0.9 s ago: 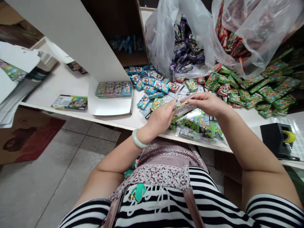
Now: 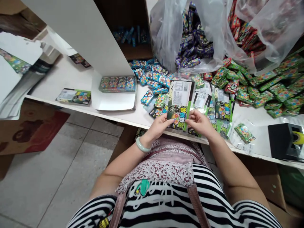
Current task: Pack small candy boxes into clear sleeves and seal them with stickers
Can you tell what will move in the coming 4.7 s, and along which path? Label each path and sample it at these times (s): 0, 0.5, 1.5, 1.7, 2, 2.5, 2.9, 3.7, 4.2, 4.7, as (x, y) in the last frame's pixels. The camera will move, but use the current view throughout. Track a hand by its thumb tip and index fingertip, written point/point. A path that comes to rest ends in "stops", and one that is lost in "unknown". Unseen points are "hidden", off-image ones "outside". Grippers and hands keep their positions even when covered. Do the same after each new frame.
clear sleeve with green printed card: (180, 106) (184, 131) (181, 131) (181, 132) (180, 132) (183, 134) (184, 133) (183, 133) (183, 133) (186, 134)
left hand: (176, 120)/(176, 118) (182, 121)/(178, 103) (183, 115)/(179, 114) (182, 112)/(177, 114) (178, 119)/(176, 118) (177, 115)/(177, 114) (178, 114)/(178, 113) (178, 114)/(178, 112) (177, 113)/(177, 112) (184, 116)/(182, 115)
right hand: (184, 121)/(190, 117) (195, 119)/(200, 105) (189, 117)/(193, 117) (187, 115)/(190, 116) (189, 120)/(189, 121) (206, 116)/(204, 111) (251, 124)/(250, 123) (248, 127)/(252, 124) (251, 125)/(251, 125) (247, 116)/(249, 120)

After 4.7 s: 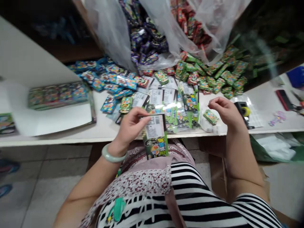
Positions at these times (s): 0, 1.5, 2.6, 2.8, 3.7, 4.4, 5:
clear sleeve with green printed card: (156, 136) (135, 115) (145, 118) (148, 118) (144, 115) (149, 119) (147, 114)
green candy box: (161, 77) (161, 77) (168, 90) (173, 91) (167, 111) (168, 113) hidden
left hand: (151, 118)/(148, 117) (113, 105)/(113, 101) (128, 120)/(122, 110) (139, 122)/(134, 106) (145, 128)/(141, 102) (149, 131)/(147, 106) (149, 125)/(143, 104)
right hand: (207, 104)/(210, 107) (180, 86)/(177, 85) (170, 90)/(173, 91) (174, 93)/(176, 91) (172, 118)/(159, 105) (169, 122)/(160, 111) (164, 117)/(154, 106)

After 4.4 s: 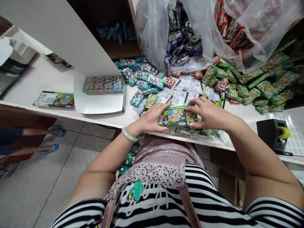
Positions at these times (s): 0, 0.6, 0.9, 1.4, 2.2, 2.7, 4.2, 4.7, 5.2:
clear sleeve with green printed card: (171, 117) (169, 113) (169, 112) (169, 111) (165, 111) (168, 112) (150, 107) (149, 105) (155, 109)
red candy box: (222, 85) (222, 85) (222, 85) (220, 86) (212, 96) (197, 101) hidden hidden hidden
purple candy box: hidden hidden hidden hidden hidden hidden (178, 65) (180, 90) (184, 96)
left hand: (168, 129)/(171, 105) (169, 124)/(168, 102) (169, 124)/(168, 102) (168, 122)/(168, 101) (165, 123)/(163, 101) (167, 125)/(165, 101) (153, 119)/(144, 95) (152, 119)/(143, 94) (157, 122)/(151, 97)
right hand: (190, 125)/(183, 112) (186, 119)/(179, 107) (200, 100)/(197, 92) (221, 83)/(224, 87) (214, 94)/(216, 91) (198, 103)/(201, 89) (177, 67)/(180, 61) (185, 91)/(182, 90) (182, 103)/(182, 91)

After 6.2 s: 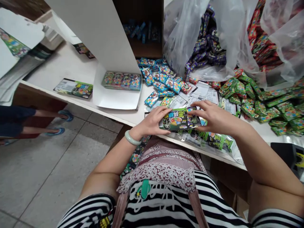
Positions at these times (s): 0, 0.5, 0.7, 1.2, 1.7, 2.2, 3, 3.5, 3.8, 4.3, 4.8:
clear sleeve with green printed card: (173, 120) (171, 118) (170, 117) (172, 121) (176, 124) (171, 117) (153, 112) (163, 115) (168, 118) (175, 124) (174, 119)
purple candy box: (193, 118) (194, 110) (192, 110) (193, 119) (194, 126) hidden hidden hidden hidden hidden hidden
blue candy box: (173, 85) (173, 85) (173, 85) (173, 85) (173, 85) (173, 85) (181, 91) (197, 114) (200, 115) (196, 126) hidden
left hand: (171, 134)/(174, 109) (169, 132)/(171, 107) (169, 131)/(170, 106) (170, 135)/(173, 110) (172, 139)/(177, 113) (172, 131)/(171, 106) (155, 125)/(149, 101) (163, 129)/(161, 105) (168, 133)/(169, 107) (170, 140)/(176, 114) (172, 133)/(172, 108)
right hand: (195, 125)/(187, 115) (195, 120)/(188, 109) (194, 119)/(187, 107) (195, 128)/(190, 117) (193, 135)/(190, 122) (181, 124)/(178, 115) (181, 89)/(181, 87) (191, 118)/(197, 106) (198, 125)/(193, 108) (195, 134)/(188, 119) (190, 124)/(186, 112)

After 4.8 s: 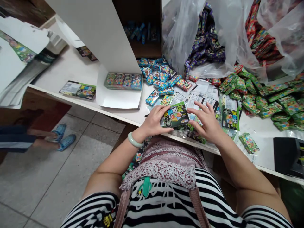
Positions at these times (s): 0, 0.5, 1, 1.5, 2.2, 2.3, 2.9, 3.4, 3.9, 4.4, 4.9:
clear sleeve with green printed card: (174, 117) (180, 130) (183, 140) (183, 140) (185, 140) (185, 140) (193, 139) (197, 139) (196, 142) (185, 136) (180, 137)
left hand: (173, 131)/(172, 106) (181, 124)/(176, 111) (180, 133)/(178, 115) (177, 119)/(176, 119) (184, 121)/(181, 123) (183, 124)/(182, 126) (179, 120)/(181, 117) (183, 119)/(185, 116) (190, 123)/(190, 121) (191, 123)/(186, 120) (175, 133)/(177, 129)
right hand: (190, 120)/(186, 108) (192, 118)/(201, 101) (193, 125)/(195, 120) (197, 121)/(195, 115) (193, 123)/(196, 125) (195, 126)/(196, 127) (245, 124)/(241, 120) (257, 130)/(260, 133) (206, 125)/(207, 126) (188, 118)/(193, 119) (193, 119)/(194, 118)

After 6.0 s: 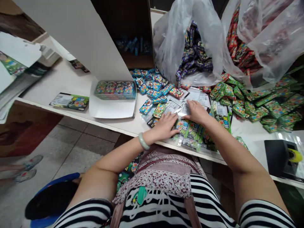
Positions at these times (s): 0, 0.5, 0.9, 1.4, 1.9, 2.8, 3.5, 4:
clear sleeve with green printed card: (181, 119) (182, 117) (192, 123) (191, 124) (187, 135) (186, 148) (185, 148) (188, 146)
left hand: (178, 130)/(178, 116) (181, 139)/(183, 122) (181, 117)/(185, 114) (181, 121)/(185, 116) (179, 123)/(181, 114) (183, 128)/(185, 124) (184, 135)/(184, 133) (179, 127)/(178, 125)
right hand: (182, 117)/(185, 101) (185, 118)/(188, 106) (200, 113)/(203, 112) (208, 114)/(208, 105) (191, 131)/(194, 131) (196, 132)/(197, 126) (194, 137)/(194, 136) (225, 132)/(222, 127)

